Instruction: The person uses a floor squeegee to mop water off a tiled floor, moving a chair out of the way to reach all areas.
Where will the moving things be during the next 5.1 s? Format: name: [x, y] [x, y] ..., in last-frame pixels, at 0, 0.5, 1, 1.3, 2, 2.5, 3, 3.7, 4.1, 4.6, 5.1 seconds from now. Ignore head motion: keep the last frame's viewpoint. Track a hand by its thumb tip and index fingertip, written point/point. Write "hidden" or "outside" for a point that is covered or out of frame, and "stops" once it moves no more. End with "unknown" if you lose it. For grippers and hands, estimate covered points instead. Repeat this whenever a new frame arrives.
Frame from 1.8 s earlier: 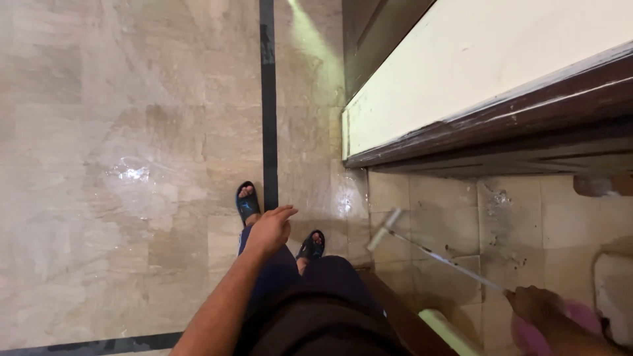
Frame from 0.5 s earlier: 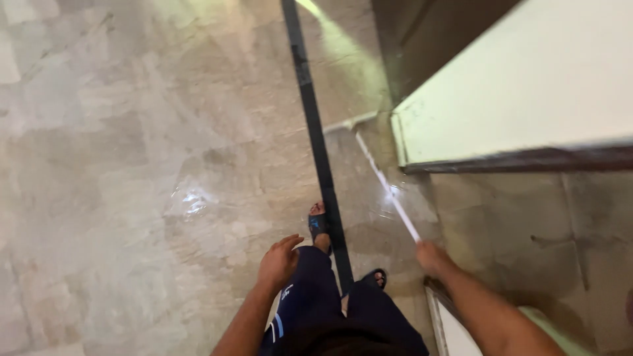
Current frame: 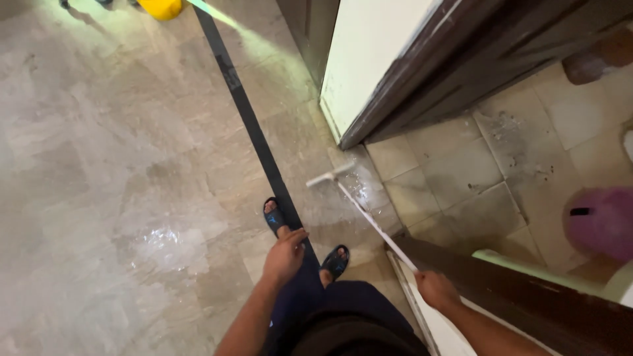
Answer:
white floor squeegee: [371, 220] [346, 138] [372, 236] [351, 237] [146, 353] [293, 262] [428, 197] [368, 216] [430, 272] [304, 351] [308, 282]
left hand: [300, 246]/[306, 232] [288, 279]/[292, 264] [303, 285]/[309, 269] [288, 306]/[293, 290] outside outside [270, 329]/[268, 311] [274, 245]/[279, 232] [249, 253]/[260, 245] [259, 318]/[272, 316] [244, 296]/[256, 300]
right hand: [417, 270]/[422, 278] [369, 186]/[373, 200] [423, 297]/[432, 307] [413, 286]/[425, 293] [198, 325]/[202, 320] [351, 239]/[364, 233] [498, 187]/[516, 188] [436, 235]/[451, 238] [466, 325]/[484, 344] outside [254, 336]/[267, 329]

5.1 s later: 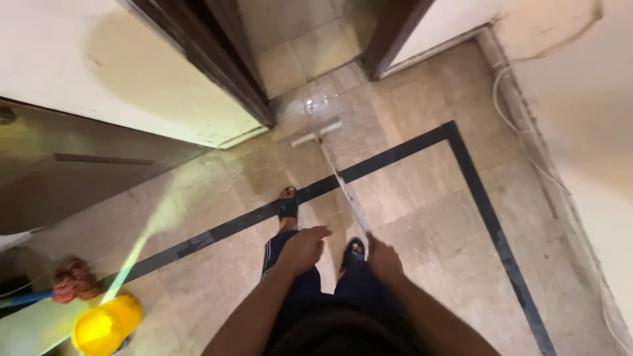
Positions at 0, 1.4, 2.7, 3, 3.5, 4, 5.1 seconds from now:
white floor squeegee: [341, 181] outside [461, 249] [476, 284] outside outside [444, 340]
left hand: [321, 244]/[330, 234] outside [468, 235]/[473, 236] [500, 320]/[502, 312] outside outside [431, 331]/[437, 326]
right hand: [369, 247]/[369, 233] outside [420, 207]/[411, 211] [423, 253]/[419, 254] outside outside [403, 287]/[398, 290]

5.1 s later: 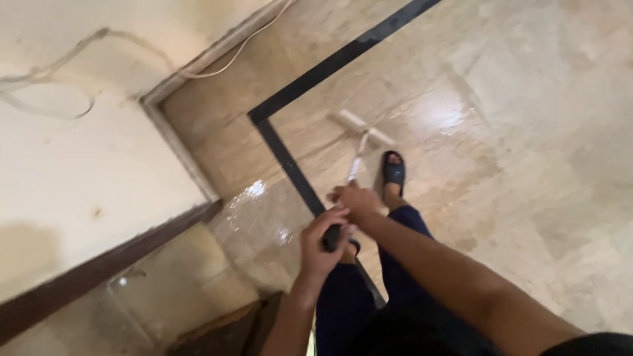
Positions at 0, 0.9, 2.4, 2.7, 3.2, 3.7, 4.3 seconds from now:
white floor squeegee: [356, 163] [439, 122] [321, 178] [362, 186] [401, 181] [411, 186] [413, 182]
left hand: [352, 226]/[344, 221] [443, 171]/[433, 164] [322, 214]/[312, 208] [360, 207]/[353, 201] [396, 198]/[389, 190] [400, 209]/[395, 201] [402, 210]/[397, 201]
right hand: [331, 203]/[336, 199] [405, 157]/[410, 153] [330, 199]/[339, 161] [446, 195]/[496, 162] [520, 235]/[597, 228] [531, 232]/[606, 227] [531, 223]/[600, 216]

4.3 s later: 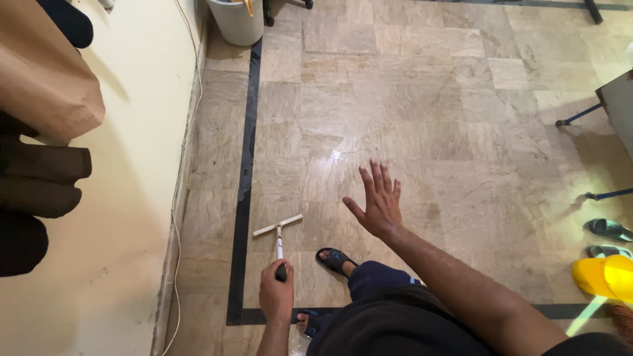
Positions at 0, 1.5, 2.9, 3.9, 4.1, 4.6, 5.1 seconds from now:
white floor squeegee: [280, 242] [263, 221] outside outside outside outside outside
left hand: [290, 265]/[285, 263] [289, 250]/[281, 251] outside outside outside outside outside
right hand: [345, 201]/[362, 167] [267, 248]/[271, 242] outside outside outside outside outside

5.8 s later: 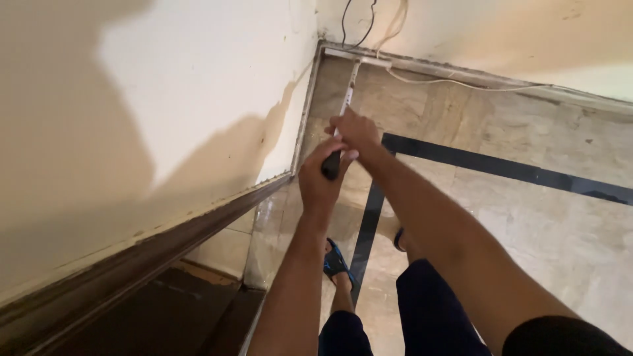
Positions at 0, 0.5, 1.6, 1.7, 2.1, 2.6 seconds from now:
white floor squeegee: [348, 97] [339, 166] [319, 234] [332, 249] [465, 189] [475, 188]
left hand: [356, 153]/[344, 146] [346, 261]/[340, 247] [329, 321]/[323, 319] [343, 335]/[337, 334] [488, 278]/[476, 264] [450, 239]/[458, 217]
right hand: [331, 135]/[335, 132] [333, 218]/[332, 215] [316, 282]/[313, 273] [327, 293]/[325, 284] [434, 226]/[438, 220] [431, 225]/[439, 201]

